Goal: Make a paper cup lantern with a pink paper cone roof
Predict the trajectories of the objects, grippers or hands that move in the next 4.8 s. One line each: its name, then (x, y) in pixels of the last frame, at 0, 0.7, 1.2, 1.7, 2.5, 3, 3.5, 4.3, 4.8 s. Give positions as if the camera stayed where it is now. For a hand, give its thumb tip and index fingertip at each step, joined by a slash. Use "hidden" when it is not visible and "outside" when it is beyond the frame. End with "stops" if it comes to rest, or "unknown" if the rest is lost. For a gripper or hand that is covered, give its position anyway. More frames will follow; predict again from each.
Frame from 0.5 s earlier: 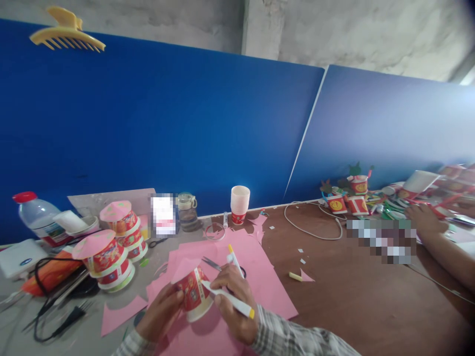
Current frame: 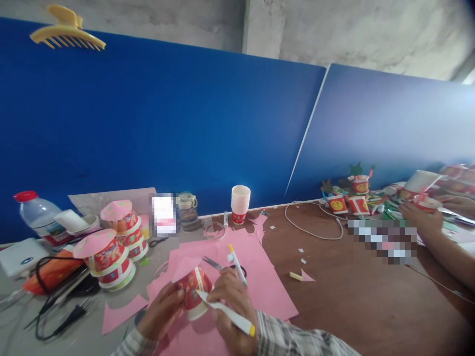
white marker with yellow tip: (229, 312) (230, 295) (230, 295) (234, 297) (234, 299) (232, 300) (231, 299) (229, 291) (233, 291)
right hand: (213, 301)/(208, 305) (218, 289)/(213, 289) (218, 289)/(213, 289) (220, 288)/(214, 293) (221, 287)/(214, 297) (218, 291)/(212, 301) (217, 290)/(213, 299) (219, 285)/(212, 287) (221, 285)/(215, 293)

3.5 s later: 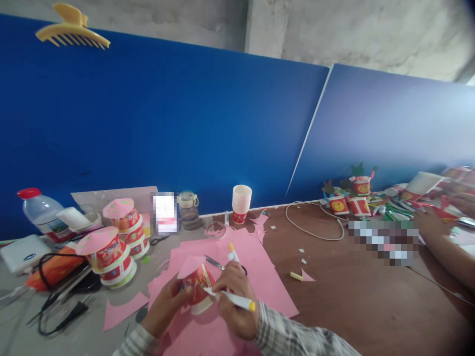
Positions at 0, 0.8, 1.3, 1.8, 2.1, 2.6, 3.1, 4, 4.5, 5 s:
white marker with yellow tip: (232, 298) (230, 289) (234, 289) (235, 288) (234, 285) (234, 283) (233, 281) (233, 286) stops
left hand: (194, 287)/(196, 281) (189, 285)/(194, 270) (185, 283)/(190, 271) (183, 283)/(187, 272) (182, 284)/(186, 272) (183, 289)/(190, 274) (183, 289)/(190, 274) (181, 285)/(188, 271) (184, 285)/(190, 271) (189, 286)/(195, 271)
right hand: (218, 289)/(214, 297) (220, 283)/(214, 285) (222, 284)/(216, 291) (224, 281)/(217, 290) (223, 279)/(216, 287) (223, 278)/(216, 283) (223, 278)/(217, 285) (222, 281)/(218, 290) (220, 281)/(216, 293) (218, 281)/(215, 292)

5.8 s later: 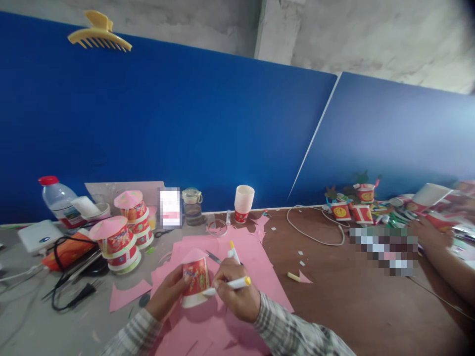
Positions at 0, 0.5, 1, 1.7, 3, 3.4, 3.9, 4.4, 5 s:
white marker with yellow tip: (229, 286) (228, 287) (229, 287) (229, 284) (231, 278) (232, 273) stops
right hand: (216, 278)/(213, 290) (215, 282)/(213, 295) (215, 283)/(213, 295) (217, 279)/(217, 290) (220, 273)/(218, 284) (221, 273)/(219, 284) (222, 270)/(219, 279) (222, 273)/(219, 282) (224, 270)/(222, 279)

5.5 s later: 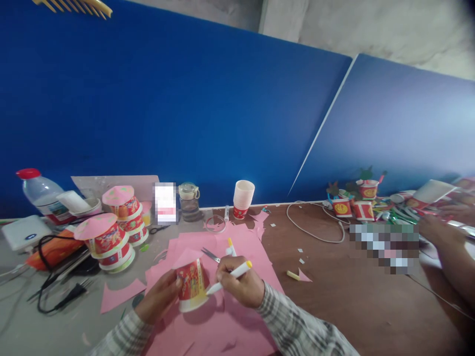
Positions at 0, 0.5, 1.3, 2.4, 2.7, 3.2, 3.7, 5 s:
right hand: (220, 274)/(219, 285) (221, 271)/(219, 281) (220, 276)/(218, 286) (218, 275)/(218, 285) (220, 271)/(218, 281) (219, 264)/(216, 273) (220, 265)/(217, 273) (218, 269)/(216, 278)

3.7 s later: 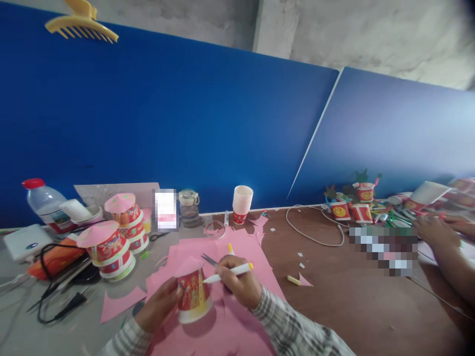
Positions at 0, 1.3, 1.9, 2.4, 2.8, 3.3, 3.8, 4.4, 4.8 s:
white marker with yellow tip: (229, 273) (228, 275) (227, 279) (228, 280) (224, 291) (225, 291) (226, 289) (225, 295) (223, 297)
left hand: (182, 290)/(190, 275) (185, 290)/(195, 274) (186, 290)/(196, 275) (186, 290)/(195, 275) (186, 288)/(195, 273) (188, 288)/(196, 275) stops
right hand: (220, 271)/(217, 279) (218, 275)/(216, 284) (217, 278)/(215, 288) (216, 280)/(214, 292) (213, 287)/(213, 298) (212, 289)/(214, 304) (212, 289)/(213, 306) (210, 293)/(213, 308) (209, 294)/(214, 309)

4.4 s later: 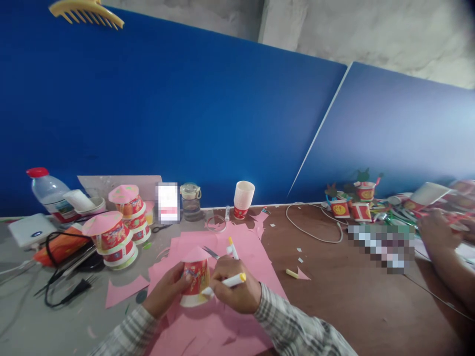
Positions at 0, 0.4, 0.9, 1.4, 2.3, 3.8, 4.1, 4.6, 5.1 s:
white marker with yellow tip: (226, 284) (224, 286) (225, 281) (229, 275) (228, 277) (230, 273) (231, 272) (231, 269) (232, 267)
right hand: (211, 282)/(215, 296) (211, 283)/(215, 296) (213, 275)/(215, 290) (215, 269)/(214, 282) (213, 271)/(212, 282) (218, 266)/(218, 277) (218, 265)/(219, 277) (220, 264)/(218, 275) (220, 262)/(219, 271)

